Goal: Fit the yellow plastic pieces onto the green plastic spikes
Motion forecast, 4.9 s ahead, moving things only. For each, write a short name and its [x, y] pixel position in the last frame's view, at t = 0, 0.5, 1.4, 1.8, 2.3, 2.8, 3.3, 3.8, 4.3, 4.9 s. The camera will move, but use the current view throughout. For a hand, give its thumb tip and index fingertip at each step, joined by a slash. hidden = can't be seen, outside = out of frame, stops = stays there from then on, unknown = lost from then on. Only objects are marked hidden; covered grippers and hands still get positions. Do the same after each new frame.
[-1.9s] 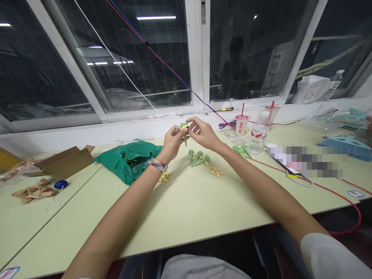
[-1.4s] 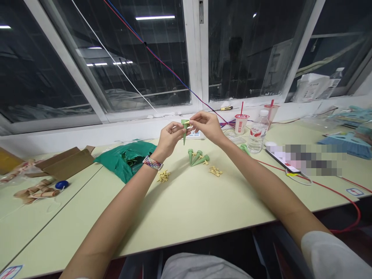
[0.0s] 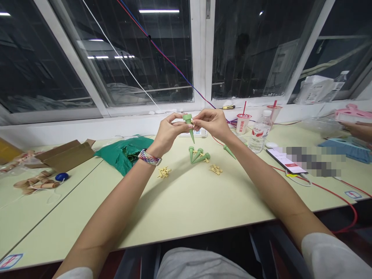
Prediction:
small yellow plastic pin: hidden hidden hidden hidden [211, 158] [199, 118] [199, 120] [194, 123] stops
left hand: [193, 127]/[186, 119] [193, 127]/[186, 122] [197, 132]/[190, 127] [199, 132]/[191, 126] [197, 132]/[190, 124] [192, 125]/[184, 117] [192, 126]/[183, 118] [196, 128]/[185, 121] [194, 130]/[186, 124] [195, 128]/[187, 120]
right hand: [190, 122]/[194, 122] [190, 123]/[195, 124] [215, 163]/[215, 164] [216, 164]/[215, 165] [209, 159]/[211, 157] [195, 122]/[202, 119] [195, 123]/[202, 121] [190, 128]/[196, 126] stops

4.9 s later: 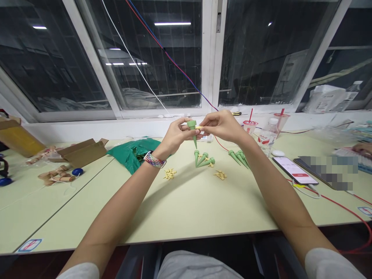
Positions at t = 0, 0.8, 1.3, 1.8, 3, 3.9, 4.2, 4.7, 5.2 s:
green plastic spike: [193, 131] [192, 130] [193, 132] [194, 132] [194, 131] [195, 131] [197, 145] [212, 159] [236, 145]
yellow plastic valve piece: [198, 128] [197, 127] [198, 129] [200, 130] hidden [200, 127] [201, 146] [214, 164] [240, 149]
small yellow plastic pin: [201, 128] [200, 127] [201, 128] [203, 130] hidden [202, 127] [208, 144] [215, 165] [240, 151]
left hand: [203, 132]/[195, 125] [203, 130]/[193, 123] [205, 133]/[195, 125] [205, 134]/[198, 125] [203, 127]/[199, 127] [206, 131]/[195, 122] [207, 148]/[203, 145] [216, 161]/[211, 166] [236, 194]/[235, 174]
right hand: [199, 130]/[202, 131] [197, 124]/[202, 129] [195, 131]/[207, 142] [200, 120]/[208, 133] [196, 123]/[206, 131] [196, 119]/[205, 132] [200, 137]/[201, 134] [218, 162]/[215, 158] [240, 149]/[240, 144]

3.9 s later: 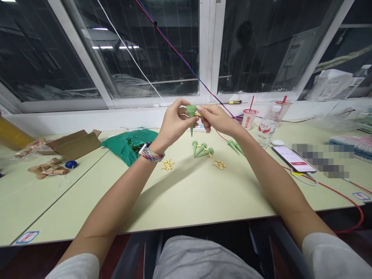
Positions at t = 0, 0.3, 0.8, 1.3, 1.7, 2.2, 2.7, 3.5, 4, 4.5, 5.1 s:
green plastic spike: [191, 117] [194, 133] [211, 149] [236, 133] [228, 141] [210, 158] stops
yellow plastic valve piece: [197, 115] [199, 136] [212, 154] [239, 138] [230, 144] [214, 162] [211, 161] stops
small yellow plastic pin: [199, 115] [206, 133] [214, 155] [239, 140] [230, 146] [214, 164] [211, 164] stops
green plastic spike: hidden hidden hidden hidden hidden [251, 146] [251, 146] [251, 146] [249, 144] [246, 141] [192, 139]
left hand: [204, 120]/[192, 109] [205, 138]/[200, 135] [215, 151]/[209, 156] [234, 183]/[233, 164] [239, 185]/[236, 168] [254, 199]/[251, 178] [254, 199]/[253, 179] [254, 198]/[251, 177] [253, 195]/[251, 175] [249, 189]/[251, 172] [197, 139]/[193, 140]
right hand: [193, 106]/[203, 121] [198, 127]/[199, 124] [216, 152]/[213, 148] [239, 139]/[239, 134] [232, 145]/[232, 141] [218, 162]/[215, 156] [217, 161]/[215, 157] [218, 157]/[215, 151] [244, 145]/[248, 140] [243, 144]/[242, 138] [193, 143]/[193, 133]

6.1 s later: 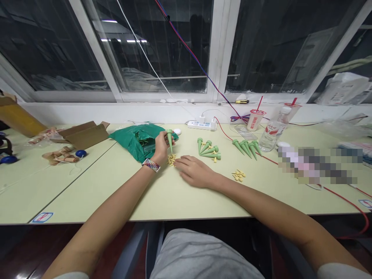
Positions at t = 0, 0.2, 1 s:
right hand: [180, 174]/[173, 167] [179, 176]/[174, 173] [191, 166]/[185, 163]

